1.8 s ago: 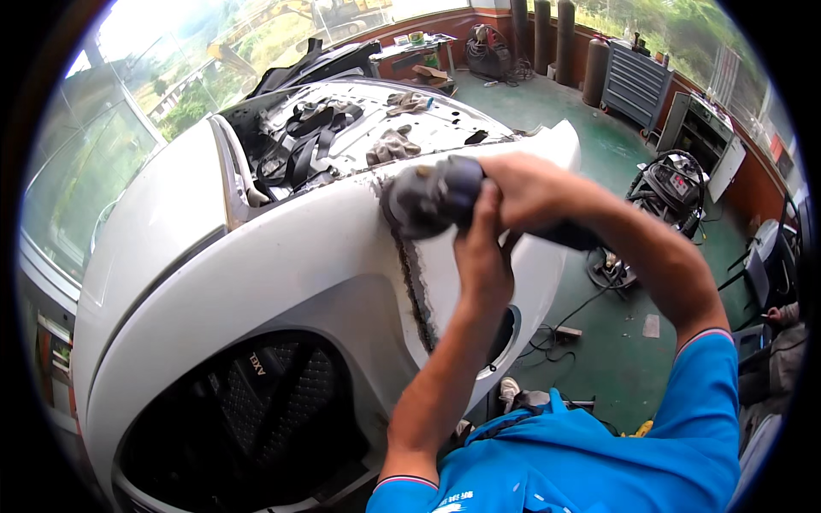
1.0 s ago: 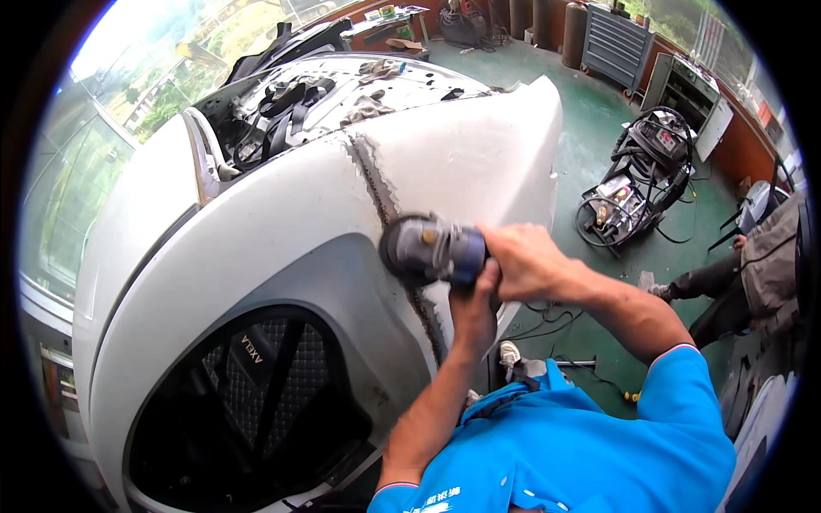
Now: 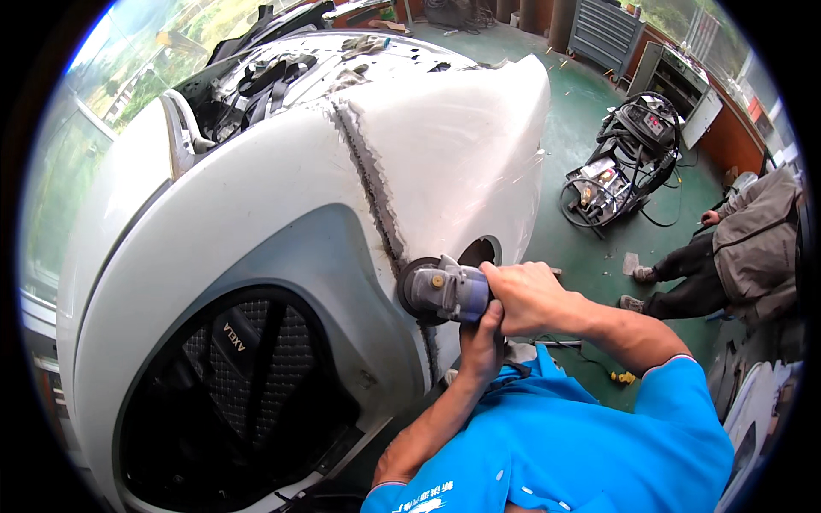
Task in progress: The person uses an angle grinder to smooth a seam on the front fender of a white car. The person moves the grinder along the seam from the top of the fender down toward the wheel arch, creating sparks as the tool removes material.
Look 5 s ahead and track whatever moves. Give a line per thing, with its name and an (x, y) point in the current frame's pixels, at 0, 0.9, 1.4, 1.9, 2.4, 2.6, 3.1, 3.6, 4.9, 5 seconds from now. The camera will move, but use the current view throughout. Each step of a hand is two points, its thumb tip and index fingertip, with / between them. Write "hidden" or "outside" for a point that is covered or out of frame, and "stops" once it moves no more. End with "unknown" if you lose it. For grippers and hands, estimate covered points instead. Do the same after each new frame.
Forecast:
angle grinder: (448, 291) (442, 274) (443, 278) (446, 281) (449, 284) (460, 295) (448, 294) (445, 285) (445, 278) (445, 270)
left hand: (495, 301)/(492, 277) (491, 297)/(494, 283) (490, 297)/(496, 283) (495, 296)/(496, 284) (497, 297)/(502, 285) (504, 316)/(511, 302) (493, 311)/(499, 294) (492, 309)/(497, 284) (492, 306)/(501, 267) (493, 295)/(498, 257)
right hand: (501, 311)/(497, 281) (494, 309)/(491, 276) (491, 313)/(488, 276) (492, 312)/(495, 281) (497, 315)/(501, 284) (502, 334)/(510, 298) (499, 324)/(499, 294) (500, 318)/(498, 288) (505, 306)/(497, 273) (504, 297)/(495, 263)

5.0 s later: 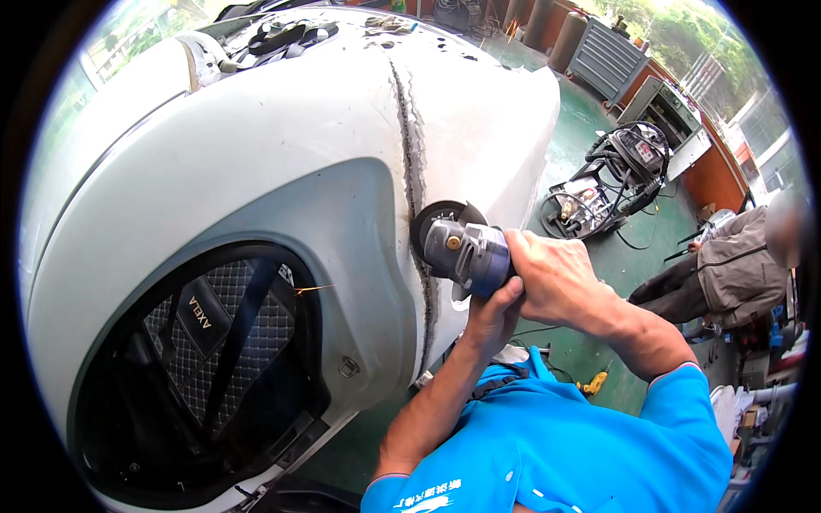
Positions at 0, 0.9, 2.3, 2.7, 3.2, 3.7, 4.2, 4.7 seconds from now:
angle grinder: (464, 253) (461, 229) (471, 301) (457, 269) (464, 280) (467, 288) (465, 279) (472, 295)
left hand: (516, 282)/(513, 248) (519, 257)/(507, 231) (513, 327)/(512, 309) (504, 296)/(506, 277) (511, 299)/(511, 287) (515, 305)/(512, 292) (515, 299)/(517, 287) (517, 318)/(519, 305)
right hand: (523, 286)/(519, 250) (519, 270)/(519, 234) (522, 339)/(522, 311) (507, 307)/(510, 280) (510, 315)/(514, 288) (513, 319)/(515, 291) (516, 315)/(518, 286) (513, 338)/(521, 306)

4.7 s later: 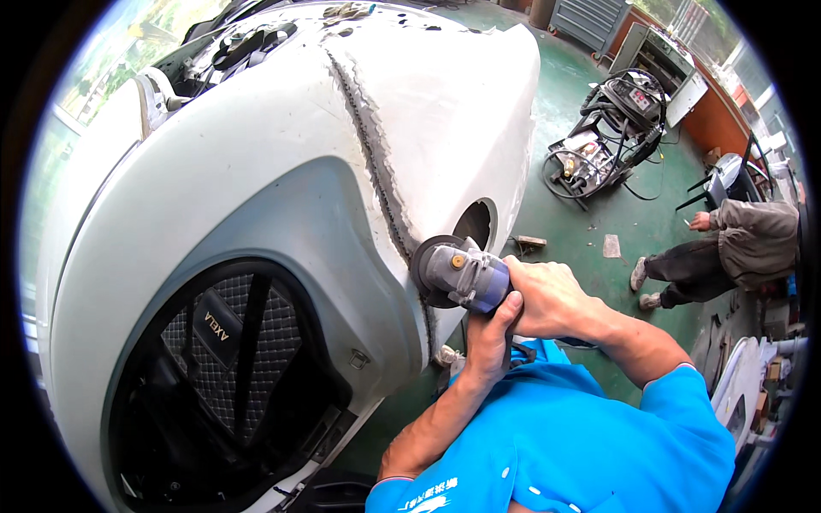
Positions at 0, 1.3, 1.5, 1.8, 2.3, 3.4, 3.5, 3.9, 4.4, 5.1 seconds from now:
angle grinder: (464, 274) (463, 264) (458, 266) (459, 271) (458, 271) (461, 271) (465, 276) (448, 253) (457, 267) (445, 258)
left hand: (513, 294)/(516, 279) (513, 286)/(508, 259) (511, 289)/(505, 258) (510, 290)/(506, 260) (511, 291)/(505, 263) (511, 287)/(512, 274) (515, 290)/(515, 279) (503, 276)/(502, 258) (509, 280)/(506, 252) (500, 278)/(501, 246)
right hand: (512, 315)/(517, 281) (520, 297)/(517, 266) (519, 296)/(515, 266) (519, 298)/(514, 267) (518, 303)/(514, 271) (517, 307)/(519, 277) (519, 311)/(519, 279) (503, 292)/(506, 263) (517, 284)/(509, 253) (516, 282)/(507, 252)

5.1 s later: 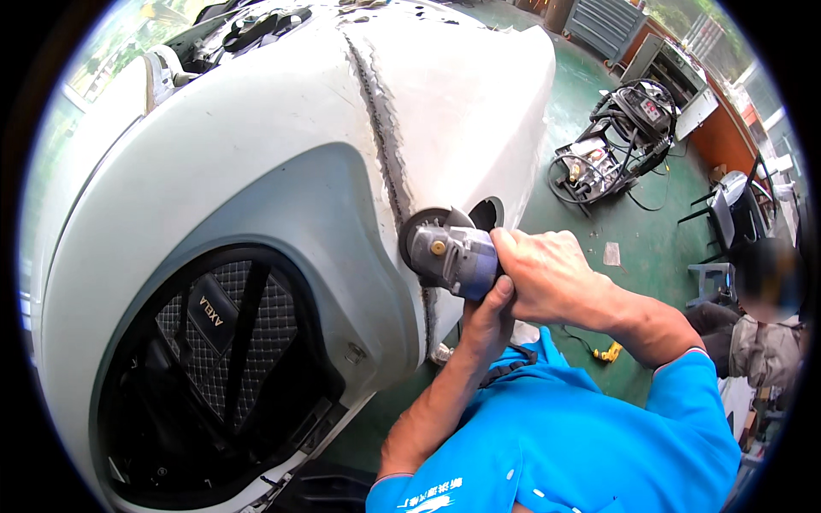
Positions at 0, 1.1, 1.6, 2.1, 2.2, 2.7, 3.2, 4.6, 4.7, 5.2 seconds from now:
angle grinder: (450, 256) (462, 281) (461, 264) (461, 266) (460, 266) (471, 275) (488, 316) (440, 166) (441, 155) (436, 146)
left hand: (505, 280)/(507, 248) (509, 316)/(513, 293) (508, 295)/(516, 262) (505, 299)/(517, 264) (503, 299)/(516, 263) (515, 309)/(521, 282) (523, 356)/(526, 336) (505, 197)/(500, 179) (506, 189)/(502, 170) (502, 183)/(492, 152)
right hand: (521, 286)/(515, 255) (513, 326)/(518, 298) (520, 306)/(519, 273) (519, 306)/(518, 273) (518, 305)/(518, 273) (518, 320)/(524, 288) (509, 363)/(525, 337) (491, 217)/(500, 180) (493, 210)/(501, 170) (499, 196)/(502, 152)

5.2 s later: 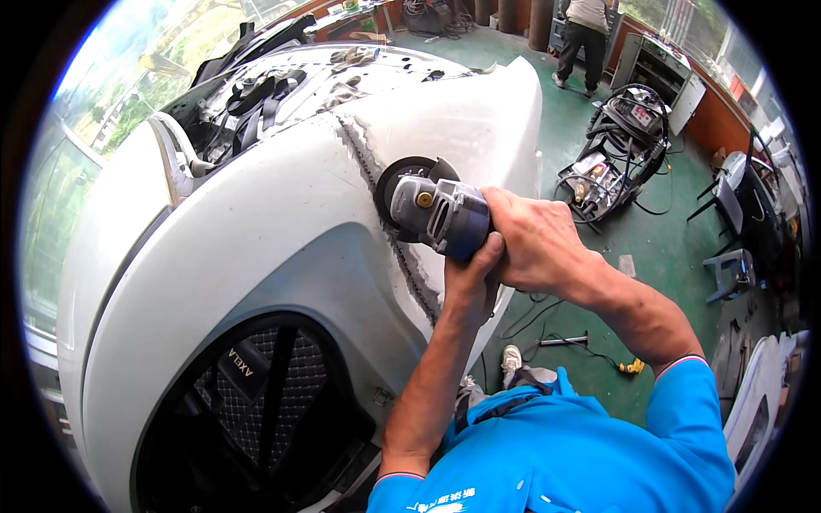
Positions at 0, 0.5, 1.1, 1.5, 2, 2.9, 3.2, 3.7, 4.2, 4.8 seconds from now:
angle grinder: (436, 210) (438, 210) (438, 221) (437, 213) (438, 221) (421, 194) (419, 187) (414, 170) (452, 257) (460, 241)
left hand: (497, 239)/(488, 207) (499, 242)/(491, 210) (499, 241)/(492, 224) (498, 231)/(494, 220) (496, 232)/(483, 213) (479, 201)/(474, 190) (474, 190)/(474, 183) (475, 183)/(476, 177) (506, 259)/(504, 246) (511, 249)/(513, 236)
right hand: (497, 250)/(495, 209) (500, 257)/(493, 210) (492, 265)/(491, 231) (493, 257)/(494, 226) (495, 258)/(490, 221) (475, 231)/(472, 198) (472, 225)/(468, 193) (472, 216)/(467, 188) (499, 284)/(493, 251) (503, 275)/(498, 238)

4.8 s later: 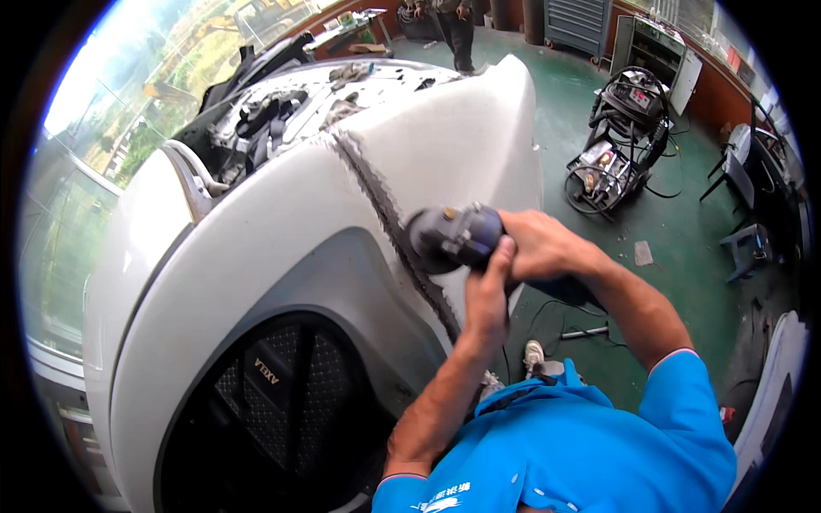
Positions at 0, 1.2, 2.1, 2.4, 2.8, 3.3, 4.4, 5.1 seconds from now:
angle grinder: (455, 237) (444, 263) (506, 337) (493, 342) (479, 317) (477, 314) (491, 331) (471, 333)
left hand: (503, 240)/(508, 229) (494, 287)/(496, 270) (544, 357)/(546, 341) (532, 362)/(532, 347) (518, 340)/(527, 323) (511, 330)/(522, 306) (525, 354)/(534, 332) (513, 357)/(505, 342)
right hand: (498, 266)/(493, 231) (494, 304)/(496, 276) (537, 370)/(543, 344) (524, 376)/(530, 350) (517, 352)/(520, 325) (522, 343)/(524, 317) (532, 365)/(536, 341) (500, 365)/(498, 338)

